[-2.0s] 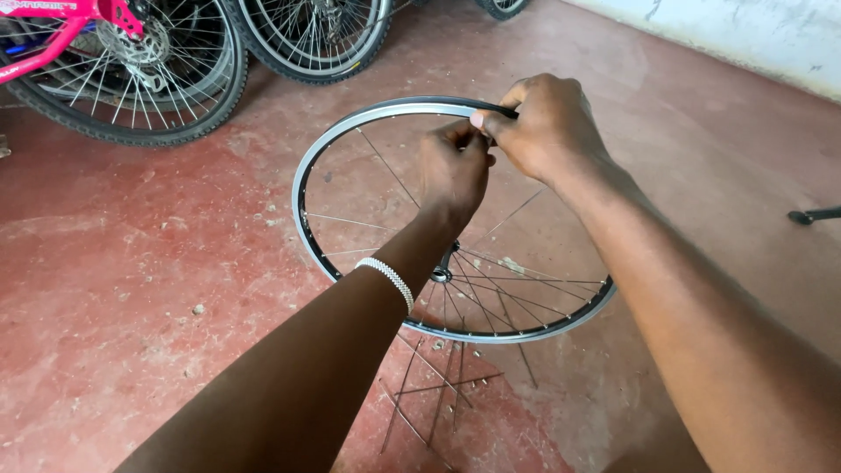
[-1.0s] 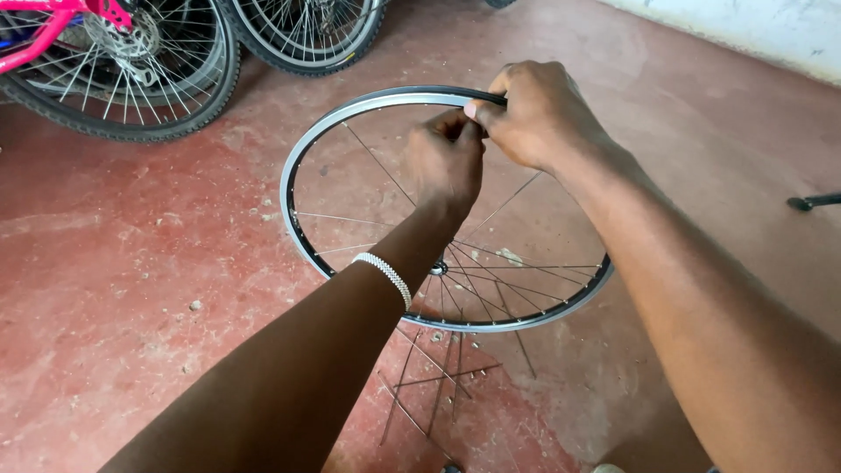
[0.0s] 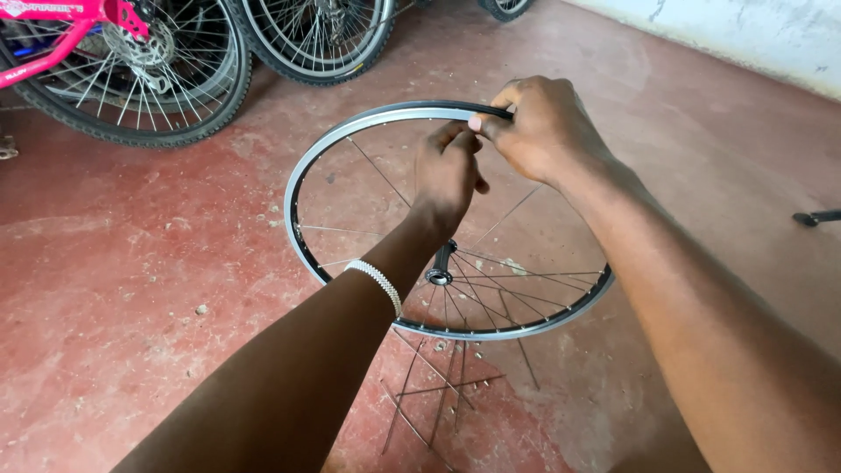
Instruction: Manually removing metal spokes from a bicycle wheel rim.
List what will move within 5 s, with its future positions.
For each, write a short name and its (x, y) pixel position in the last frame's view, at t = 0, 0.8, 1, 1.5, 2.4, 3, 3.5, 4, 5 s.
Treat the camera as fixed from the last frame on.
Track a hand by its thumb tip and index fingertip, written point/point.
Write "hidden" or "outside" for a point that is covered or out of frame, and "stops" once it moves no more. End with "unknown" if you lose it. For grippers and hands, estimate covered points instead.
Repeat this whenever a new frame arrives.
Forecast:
silver and black spoked bicycle wheel rim: (452, 221) (448, 220) (447, 221) (468, 227) (470, 228) (481, 229) (454, 229) (438, 226) (430, 224)
small metal spoke nipple: hidden hidden hidden (520, 129) (526, 128) (531, 129) (561, 106) hidden hidden
left hand: (467, 135)/(488, 140) (461, 95)/(474, 130) (467, 98)/(481, 125) (490, 111)/(507, 137) (502, 108)/(525, 140) (512, 114)/(538, 139) (469, 114)/(494, 133) (443, 100)/(427, 140) (508, 161)/(508, 162)
right hand: (486, 125)/(497, 124) (509, 110)/(517, 110) (501, 103)/(522, 118) (530, 136)/(549, 134) (538, 131)/(553, 132) (547, 132)/(557, 126) (572, 100)/(568, 98) (508, 116)/(510, 118) (478, 123)/(481, 126)

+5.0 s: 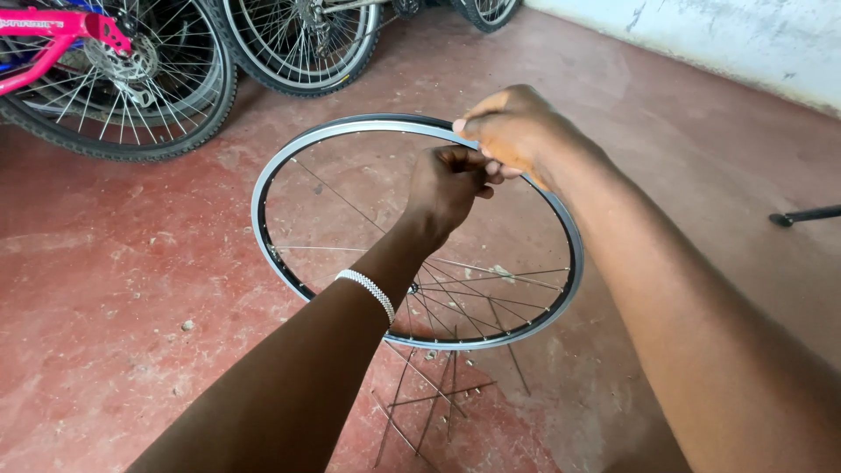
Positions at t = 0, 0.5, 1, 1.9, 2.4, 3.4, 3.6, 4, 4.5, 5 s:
left hand: (494, 168)/(493, 169) (470, 160)/(470, 160) (456, 163)/(465, 161) (451, 154)/(461, 160) (444, 150)/(440, 155) (451, 151)/(452, 148) (448, 156)/(458, 156) (438, 150)/(439, 151) (450, 151)/(458, 152) (442, 147)/(438, 152)
right hand: (463, 131)/(466, 134) (467, 134)/(478, 144) (458, 137)/(469, 143) (465, 142)/(467, 137) (454, 144)/(457, 139) (452, 143)/(457, 138) (452, 145)/(457, 142) (451, 140)/(451, 136) (462, 139)/(466, 134) (455, 137)/(457, 132)

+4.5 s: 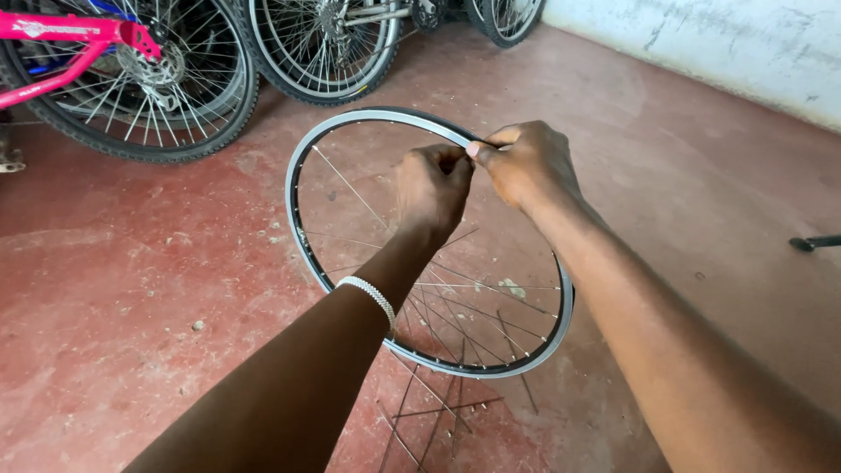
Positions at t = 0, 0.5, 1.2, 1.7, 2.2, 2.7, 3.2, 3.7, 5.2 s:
silver and black spoked bicycle wheel rim: (430, 243) (420, 240) (415, 238) (412, 235) (409, 237) (413, 237) (417, 237) (414, 235) (427, 246)
left hand: (464, 166)/(472, 167) (457, 162)/(453, 167) (455, 160)/(457, 165) (457, 163)/(467, 175) (451, 166)/(458, 171) (456, 163)/(460, 168) (464, 162)/(462, 174) (472, 156)/(478, 168) (511, 154)/(537, 175)
right hand: (477, 155)/(481, 150) (470, 153)/(472, 148) (471, 149)/(476, 140) (471, 151)/(477, 140) (468, 153)/(473, 142) (471, 150)/(476, 142) (473, 154)/(475, 145) (474, 151)/(476, 143) (525, 161)/(527, 164)

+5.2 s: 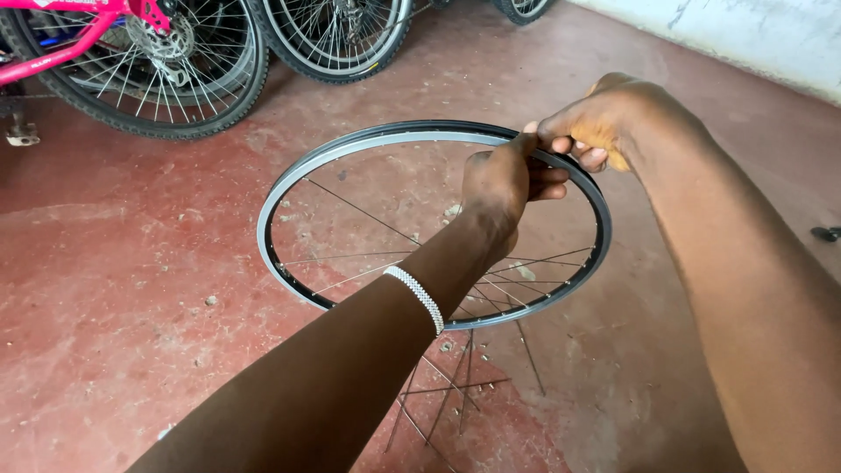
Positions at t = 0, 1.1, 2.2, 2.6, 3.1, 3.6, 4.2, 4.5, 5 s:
silver and black spoked bicycle wheel rim: (434, 226) (411, 218) (431, 206) (438, 207) (456, 231) (454, 231) (460, 231) (457, 231) (464, 233)
left hand: (523, 130)/(550, 153) (488, 110)/(482, 134) (436, 97)/(467, 115) (509, 158)/(514, 144) (486, 137)/(491, 138) (476, 141)/(473, 143) (481, 142)/(488, 139) (478, 138)/(470, 145) (484, 143)/(494, 145)
right hand: (538, 139)/(540, 142) (497, 114)/(499, 123) (505, 152)/(518, 138) (502, 141)/(501, 131) (498, 130)/(506, 117) (488, 127)/(496, 116) (498, 125)/(505, 120) (488, 127)/(496, 119) (499, 128)/(505, 122)

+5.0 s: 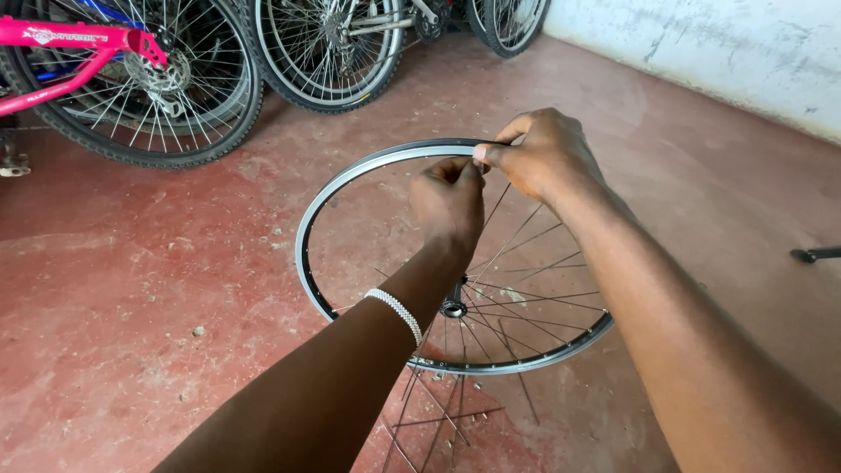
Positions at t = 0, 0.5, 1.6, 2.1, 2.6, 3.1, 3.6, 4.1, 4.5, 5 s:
silver and black spoked bicycle wheel rim: (457, 256) (454, 256) (454, 253) (448, 254) (442, 260) (442, 259) (439, 260) (442, 259) (462, 262) (465, 267)
left hand: (475, 170)/(484, 172) (475, 166)/(478, 168) (473, 165)/(483, 166) (466, 169)/(466, 172) (471, 170)/(466, 177) (462, 172)/(472, 170) (469, 172)/(464, 173) (487, 183)/(480, 177) (515, 196)/(513, 186) (531, 187)/(527, 189)
right hand: (489, 157)/(495, 151) (482, 155)/(491, 150) (485, 155)/(492, 147) (475, 158)/(484, 149) (475, 160)/(482, 153) (474, 157)/(483, 152) (472, 157)/(482, 149) (482, 148)/(497, 151) (521, 163)/(545, 156) (537, 173)/(560, 173)

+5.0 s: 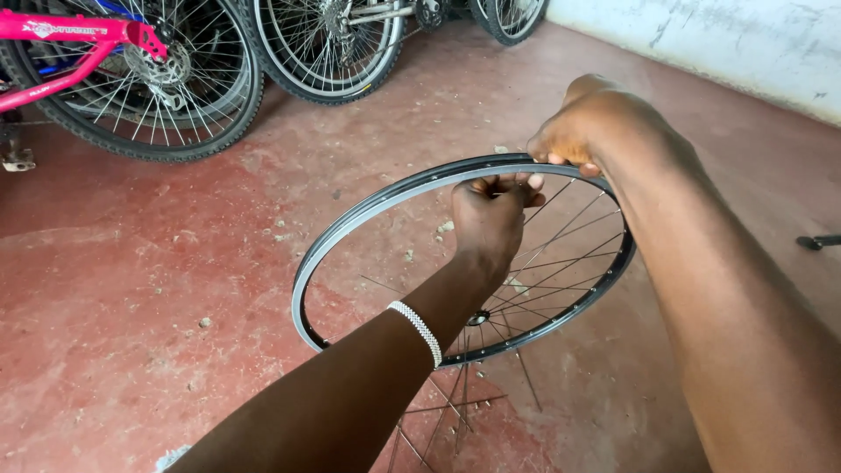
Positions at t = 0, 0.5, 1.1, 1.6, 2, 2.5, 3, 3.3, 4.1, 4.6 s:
silver and black spoked bicycle wheel rim: (464, 260) (453, 257) (454, 255) (453, 254) (448, 253) (458, 259) (484, 263) (469, 261) (466, 260) (480, 264)
left hand: (531, 179)/(527, 180) (506, 177)/(516, 177) (475, 169)/(479, 169) (470, 162)/(469, 167) (468, 162)/(463, 168) (452, 136)/(457, 157) (489, 150)/(490, 166) (490, 152)/(485, 169) (475, 142)/(495, 150) (493, 150)/(527, 161)
right hand: (537, 164)/(561, 163) (522, 148)/(536, 149) (487, 150)/(502, 150) (491, 154)/(499, 143) (482, 157)/(490, 142) (481, 138)/(508, 150) (518, 161)/(534, 169) (496, 158)/(525, 157) (496, 150)/(510, 159) (534, 167)/(547, 174)

